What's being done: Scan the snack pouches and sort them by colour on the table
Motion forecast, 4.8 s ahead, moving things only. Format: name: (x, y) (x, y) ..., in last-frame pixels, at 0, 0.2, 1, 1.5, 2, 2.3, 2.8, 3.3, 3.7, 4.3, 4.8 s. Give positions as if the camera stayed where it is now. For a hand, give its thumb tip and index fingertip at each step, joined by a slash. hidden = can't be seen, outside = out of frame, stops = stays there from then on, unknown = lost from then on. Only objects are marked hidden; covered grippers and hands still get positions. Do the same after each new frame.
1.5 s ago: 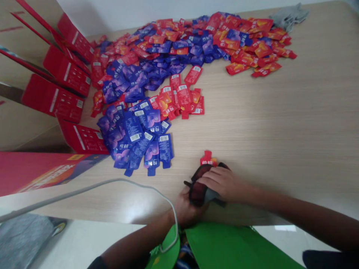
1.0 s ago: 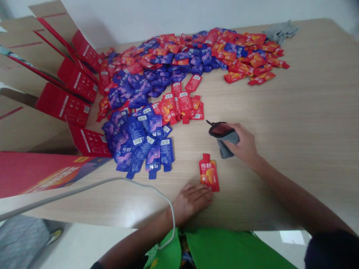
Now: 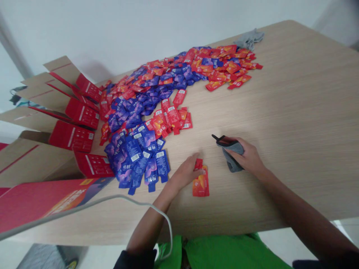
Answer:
grey cloth mitt with dark opening: (232, 152) (233, 152) (200, 176) (203, 139) (200, 158) (201, 146) (201, 151) (198, 175) (221, 139) (233, 149) (234, 150)
red and orange snack pouch: (200, 180) (201, 165) (203, 168) (204, 170) (203, 174) (203, 171) (202, 172) (203, 171) (203, 171) (206, 167) (168, 136)
left hand: (205, 170)/(203, 156) (206, 169)/(205, 164) (205, 206)/(209, 196) (207, 206)/(210, 196) (207, 205)/(209, 196) (207, 205)/(209, 196) (206, 204)/(209, 196) (204, 203)/(208, 197) (206, 195)/(205, 188) (208, 181)/(201, 164) (167, 142)/(164, 139)
right hand: (226, 150)/(225, 139) (228, 149)/(227, 139) (206, 179)/(196, 169) (206, 144)/(200, 132) (203, 160)/(195, 153) (202, 153)/(197, 139) (204, 152)/(197, 144) (200, 178)/(193, 170) (220, 138)/(218, 127) (228, 146)/(229, 137) (229, 147)/(230, 138)

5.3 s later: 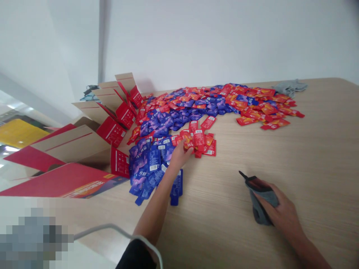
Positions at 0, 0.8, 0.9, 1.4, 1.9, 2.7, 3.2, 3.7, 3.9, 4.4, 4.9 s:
grey cloth mitt with dark opening: (261, 199) (262, 200) (261, 200) (257, 200) (256, 199) (284, 200) (273, 200) (221, 219) (216, 193) (232, 196) (227, 210)
red and orange snack pouch: (246, 120) (246, 120) (246, 120) (246, 120) (249, 118) (233, 190) (227, 215) (218, 195) (215, 189) (222, 208) (219, 225)
left hand: (192, 149)/(188, 140) (195, 161)/(192, 147) (195, 162)/(195, 149) (224, 163)/(222, 160) (250, 128)/(249, 119) (242, 220)/(237, 197) (225, 267)/(232, 249) outside/(232, 252) (228, 263)/(233, 249) (227, 249)/(228, 234) (219, 257)/(226, 245)
right hand: (257, 193)/(257, 183) (256, 194)/(256, 183) (256, 194)/(256, 183) (254, 197)/(252, 184) (253, 200)/(249, 184) (276, 192)/(277, 183) (266, 195)/(267, 182) (220, 226)/(213, 212) (215, 199)/(210, 186) (225, 193)/(221, 181) (227, 212)/(221, 199)

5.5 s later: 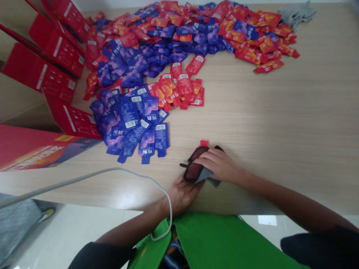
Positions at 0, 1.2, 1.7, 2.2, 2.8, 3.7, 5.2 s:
grey cloth mitt with dark opening: (199, 167) (195, 169) (201, 128) (199, 152) (249, 143) (245, 153) (210, 140)
red and orange snack pouch: (204, 146) (204, 146) (202, 162) (201, 167) (204, 160) (210, 154) (206, 158)
left hand: (196, 189)/(206, 181) (196, 188)/(204, 183) (196, 188)/(205, 181) (197, 189)/(205, 181) (209, 152)/(204, 141) (202, 178)/(208, 174) (206, 191)/(207, 178)
right hand: (201, 173)/(194, 165) (202, 170)/(194, 161) (205, 133)/(200, 121) (200, 157)/(195, 146) (246, 139)/(249, 128) (241, 150)/(246, 140) (211, 144)/(208, 132)

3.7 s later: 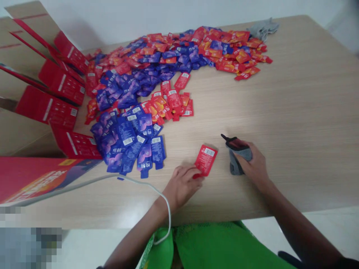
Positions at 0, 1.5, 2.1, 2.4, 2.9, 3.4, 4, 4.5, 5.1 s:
grey cloth mitt with dark opening: (238, 155) (204, 147) (197, 163) (210, 132) (200, 155) (235, 136) (236, 138) stops
red and orange snack pouch: (205, 160) (202, 165) (200, 176) (204, 161) (200, 169) (207, 161) (207, 158) (206, 152) (165, 112)
left hand: (201, 185)/(205, 180) (206, 198)/(206, 185) (205, 197)/(205, 185) (205, 197)/(206, 185) (205, 197)/(206, 185) (213, 184)/(203, 164) (208, 178)/(202, 161) (200, 171)/(205, 158) (164, 118)/(156, 111)
right hand: (234, 153)/(237, 142) (205, 150)/(201, 139) (199, 168)/(192, 159) (212, 136)/(208, 124) (202, 159)/(196, 149) (232, 134)/(235, 123) (232, 134)/(236, 125) (233, 134)/(236, 124) (232, 135)/(234, 126)

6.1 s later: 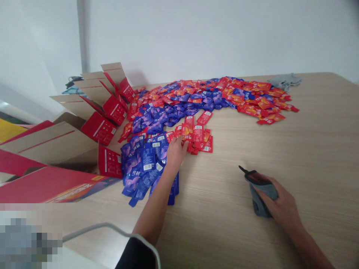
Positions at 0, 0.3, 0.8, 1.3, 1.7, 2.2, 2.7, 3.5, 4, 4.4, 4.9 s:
grey cloth mitt with dark opening: (261, 193) (262, 193) (264, 192) (262, 191) (266, 190) (309, 187) (281, 191) (231, 179) (220, 206) (216, 223) (228, 181)
red and orange snack pouch: (204, 118) (204, 118) (204, 118) (207, 113) (222, 122) (245, 196) (224, 221) (223, 222) (221, 230) (221, 226) (222, 221)
left hand: (186, 142)/(185, 137) (191, 148)/(190, 145) (220, 152)/(214, 159) (214, 118)/(210, 114) (226, 126)/(223, 121) (247, 217)/(255, 207) (222, 267)/(227, 255) (218, 268)/(223, 260) (217, 267)/(223, 262) (216, 264)/(222, 262) (218, 266)/(225, 260)
right hand: (256, 186)/(257, 176) (257, 186)/(257, 176) (260, 186)/(260, 175) (259, 186)/(258, 173) (262, 184)/(261, 173) (302, 179)/(312, 172) (272, 185)/(277, 174) (235, 187)/(230, 174) (222, 213)/(215, 198) (224, 225)/(215, 210) (231, 190)/(225, 174)

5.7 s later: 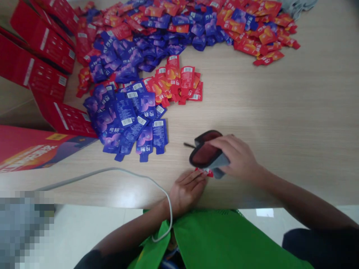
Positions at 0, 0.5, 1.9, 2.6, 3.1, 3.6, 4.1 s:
grey cloth mitt with dark opening: (209, 153) (207, 130) (252, 146) (245, 146) (200, 162) (209, 126) (198, 134)
red and orange snack pouch: (206, 171) (207, 159) (203, 162) (205, 152) (205, 142) (202, 152) (202, 155)
left hand: (202, 186)/(207, 185) (202, 187)/(208, 183) (212, 151)/(207, 141) (202, 182)/(206, 176) (204, 187)/(208, 181) stops
right hand: (213, 157)/(205, 145) (211, 135)/(207, 123) (249, 142)/(252, 132) (242, 144)/(244, 133) (203, 164)/(197, 155) (210, 135)/(205, 122) (201, 136)/(196, 126)

